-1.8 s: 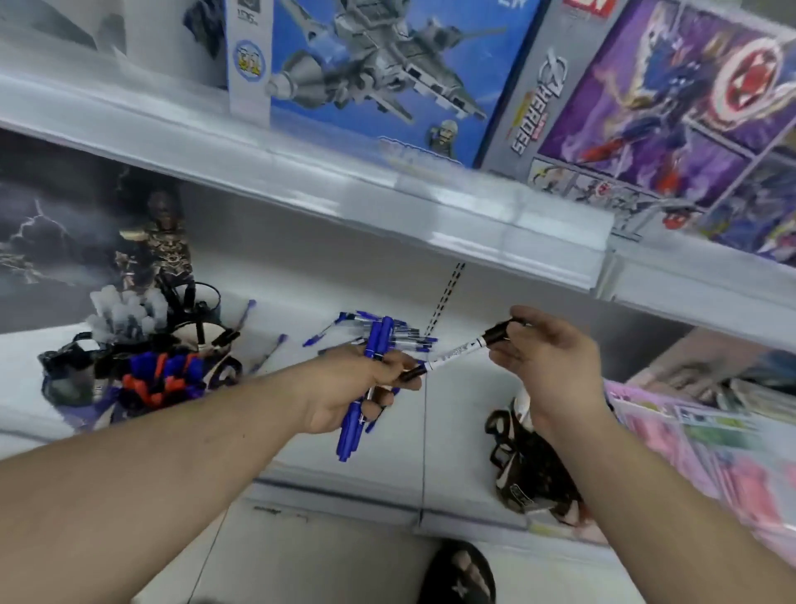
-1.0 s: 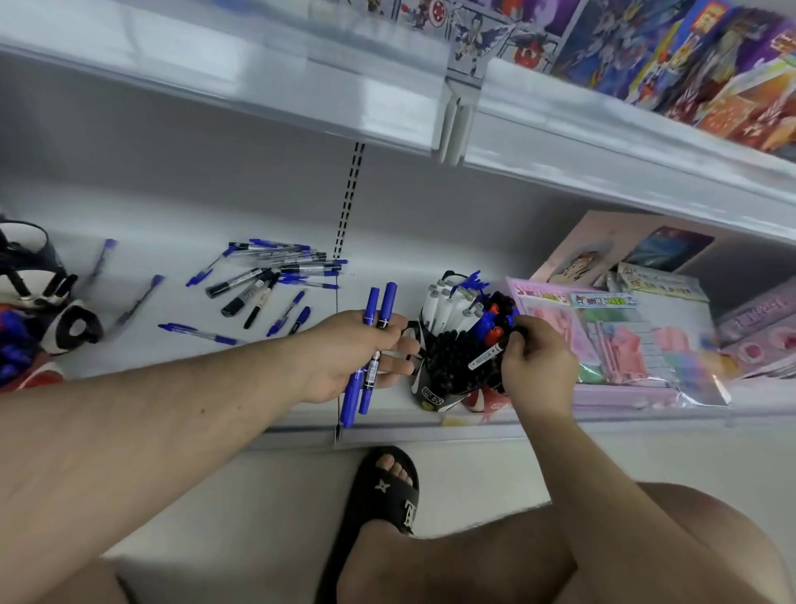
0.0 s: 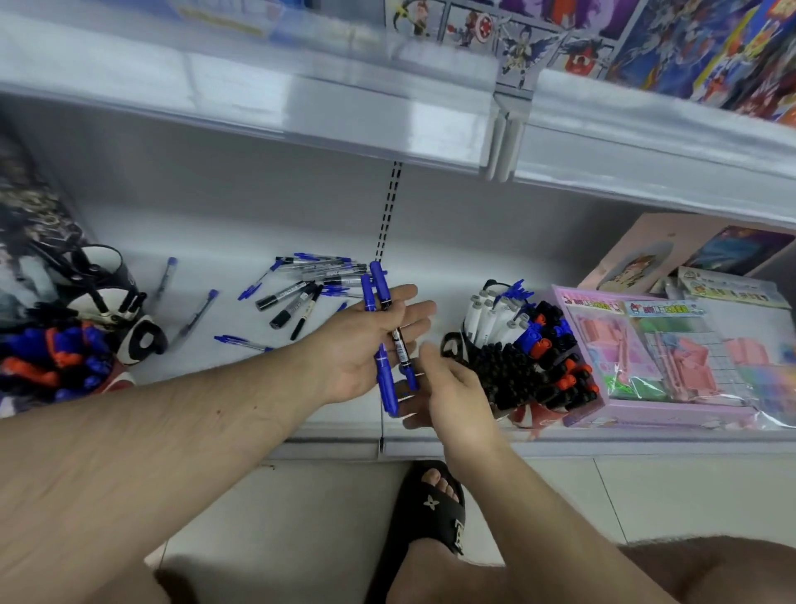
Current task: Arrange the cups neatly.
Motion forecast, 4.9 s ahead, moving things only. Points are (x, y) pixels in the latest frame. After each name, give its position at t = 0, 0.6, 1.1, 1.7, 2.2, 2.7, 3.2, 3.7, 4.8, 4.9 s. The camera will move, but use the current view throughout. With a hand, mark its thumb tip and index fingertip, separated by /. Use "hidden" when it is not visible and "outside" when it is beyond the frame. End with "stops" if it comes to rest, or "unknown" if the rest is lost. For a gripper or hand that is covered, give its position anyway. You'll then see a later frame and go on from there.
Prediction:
solid blue marker: (378, 346) (254, 349) (174, 347) (53, 309) hidden hidden hidden hidden hidden hidden
blue marker with black barrel: (394, 329) (324, 364) (187, 347) (70, 286) hidden hidden hidden hidden hidden hidden
clear tube with blue cap: (195, 319) (195, 319) (195, 319) (195, 319) (195, 319) (195, 319) (195, 319) (195, 319) (186, 322) (178, 348)
clear tube with blue cap: (163, 284) (163, 284) (163, 284) (163, 284) (163, 284) (163, 284) (163, 284) (163, 284) (190, 287) (178, 298)
left hand: (401, 305)/(420, 293) (289, 306)/(312, 308) (180, 266)/(199, 300) outside outside outside outside outside (137, 311)/(139, 297) (158, 340)/(176, 333)
right hand: (419, 345)/(397, 373) (368, 327)/(358, 328) (244, 301)/(235, 306) (125, 286)/(102, 270) (46, 335)/(20, 326) outside outside (175, 292)/(181, 285) (179, 290)/(173, 273) (165, 300)/(155, 284)

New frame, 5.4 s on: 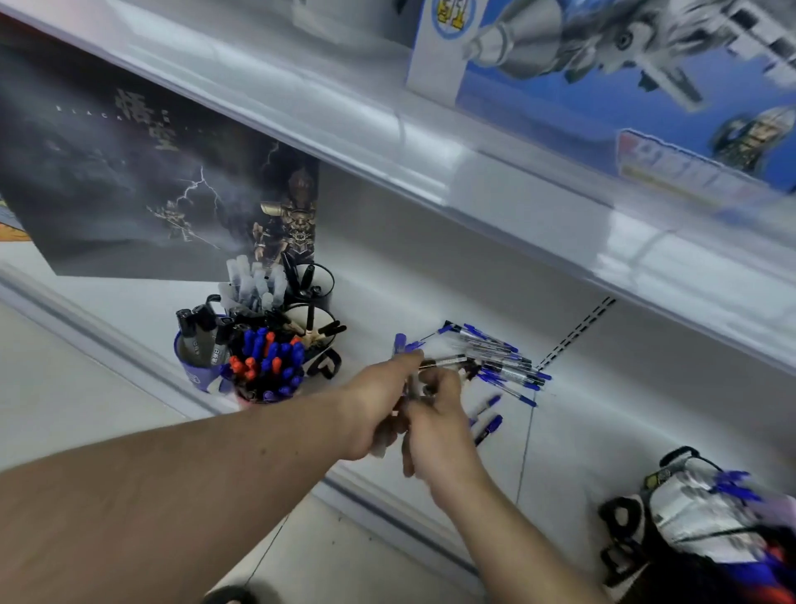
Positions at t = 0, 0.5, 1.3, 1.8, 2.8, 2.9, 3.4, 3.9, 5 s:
clear tube with blue cap: (389, 405) (377, 376) (384, 375) (369, 380) (439, 484) (439, 490) (282, 467) (290, 458) (127, 345)
clear tube with blue cap: (403, 386) (372, 351) (379, 353) (371, 353) (431, 393) (426, 395) (326, 372) (319, 381) (183, 295)
bunch of clear refill tubes: hidden hidden hidden (459, 429) (467, 470) (467, 463) (472, 381) (438, 382) (327, 318)
thick black and silver marker: hidden hidden hidden hidden (450, 386) (441, 382) (343, 377) (343, 385) (208, 307)
left hand: (425, 360)/(419, 397) (392, 329)/(388, 349) (399, 332)/(391, 349) (397, 327)/(390, 346) (482, 320)/(489, 377) (471, 313)/(486, 369) (388, 373)/(391, 377) (384, 382)/(381, 387) (241, 325)/(233, 303)
right hand: (412, 402)/(409, 382) (463, 384)/(473, 358) (466, 410)/(471, 389) (464, 430)/(450, 409) (455, 426)/(445, 367) (436, 429)/(445, 354) (481, 340)/(419, 349) (402, 368)/(391, 370) (386, 294)/(378, 296)

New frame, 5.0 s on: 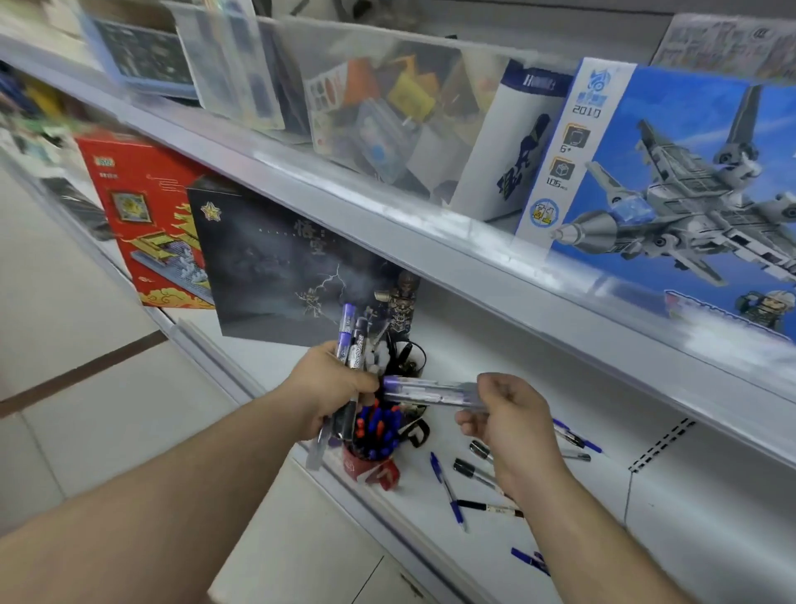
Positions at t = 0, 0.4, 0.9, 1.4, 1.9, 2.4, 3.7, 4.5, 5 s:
clear tube with blue cap: (330, 401) (275, 380) (289, 376) (287, 374) (292, 373) (304, 364) (274, 377) (331, 356) (347, 351)
clear tube with blue cap: (338, 367) (281, 346) (287, 344) (283, 344) (286, 345) (306, 332) (283, 343) (340, 356) (362, 343)
bunch of clear refill tubes: (433, 394) (378, 347) (352, 352) hidden hidden hidden hidden hidden hidden
thick black and silver marker: (353, 377) (294, 353) (303, 349) (298, 346) (303, 342) (319, 332) (323, 406) hidden hidden
left hand: (373, 393)/(368, 376) (317, 354)/(300, 348) (324, 327)/(315, 335) (315, 318)/(311, 334) (314, 311)/(313, 327) (325, 306)/(338, 314) (295, 323)/(312, 323) (333, 301)/(334, 312) (348, 304)/(350, 324)
right hand: (480, 379)/(474, 381) (394, 329)/(388, 330) (367, 340)/(362, 332) (369, 324)/(383, 313) (343, 354)/(366, 326) (330, 362)/(338, 346) (332, 388)/(330, 388) (365, 397)/(351, 395) (383, 377)/(377, 354)

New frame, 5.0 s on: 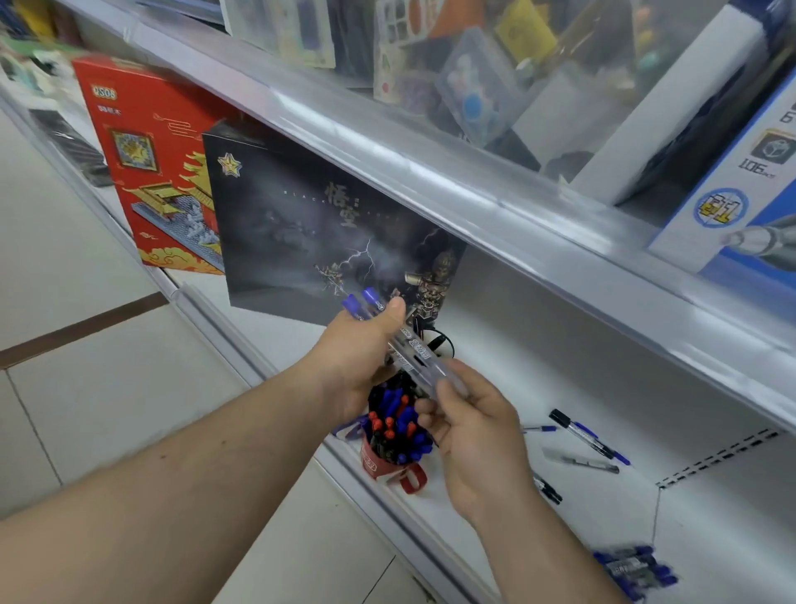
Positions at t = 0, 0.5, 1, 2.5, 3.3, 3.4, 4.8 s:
bunch of blue ballpoint pens: (636, 569) hidden hidden (631, 564) outside (609, 583) (585, 528)
blue marker with black barrel: outside outside outside outside outside (631, 585) (651, 496)
thick black and silver marker: hidden hidden hidden (587, 551) (579, 571) (600, 586) (552, 504)
left hand: (402, 294)/(397, 315) (332, 300)/(333, 310) (355, 318)/(352, 322) (569, 513)/(556, 488) (570, 513)/(570, 507) (569, 511)/(562, 500) (584, 467)/(549, 490)
right hand: (438, 383)/(433, 356) (438, 333)/(415, 318) (372, 350)/(384, 322) outside/(605, 537) outside/(585, 602) (580, 585)/(582, 576) (517, 495)/(508, 497)

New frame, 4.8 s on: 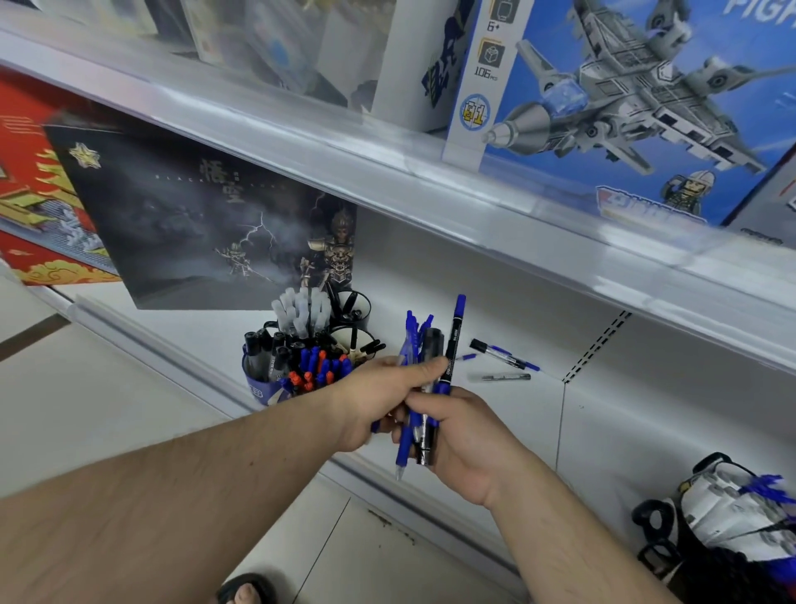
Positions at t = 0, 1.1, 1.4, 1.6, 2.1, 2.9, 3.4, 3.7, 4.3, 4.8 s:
bunch of blue ballpoint pens: (409, 386) (375, 366) (283, 335) (229, 340) (197, 326) (213, 330) (165, 336) (183, 340) (215, 341) (338, 370)
blue marker with black barrel: (451, 349) (446, 378) (394, 407) (375, 403) (325, 357) hidden hidden hidden hidden hidden
thick black and silver marker: (429, 396) (410, 400) (318, 357) (265, 357) (235, 341) (243, 354) (285, 319) (262, 345) hidden hidden
left hand: (450, 360)/(429, 387) (414, 364)/(411, 376) (319, 326)/(325, 342) (270, 325)/(268, 332) (239, 310)/(233, 314) (251, 326)/(245, 329) (197, 314)/(200, 318) (209, 307)/(212, 325) (236, 335)/(257, 324) (362, 360)/(369, 378)
right hand: (401, 397)/(391, 399) (403, 427)/(383, 417) (429, 389)/(425, 422) (391, 389)/(387, 391) (327, 351)/(326, 340) (286, 305)/(286, 303) (298, 291)/(296, 276) (269, 324)/(266, 308) (281, 305)/(269, 315) (379, 332)/(378, 315)

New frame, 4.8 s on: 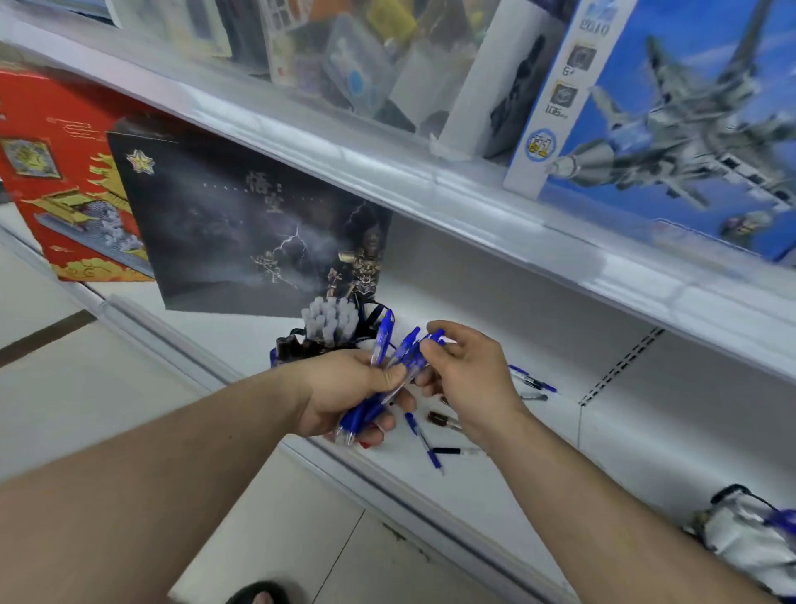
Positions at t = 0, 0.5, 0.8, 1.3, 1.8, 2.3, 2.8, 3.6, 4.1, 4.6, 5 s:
bunch of blue ballpoint pens: (383, 380) (547, 436) (582, 423) (698, 468) (697, 478) (704, 482) (752, 516) hidden hidden hidden hidden
left hand: (408, 371)/(414, 389) (573, 436)/(578, 446) (609, 428)/(612, 438) (728, 474)/(738, 487) (726, 485)/(736, 499) (736, 490)/(744, 504) (757, 526)/(739, 515) (715, 519)/(698, 474) (681, 476)/(666, 436) (459, 403)/(451, 385) (431, 455)/(432, 444)
right hand: (423, 345)/(423, 328) (626, 418)/(621, 407) outside outside outside (792, 476)/(786, 486) (766, 502)/(767, 506) (763, 497)/(759, 506) (666, 438)/(671, 419) (474, 459)/(484, 432) (450, 465)/(465, 397)

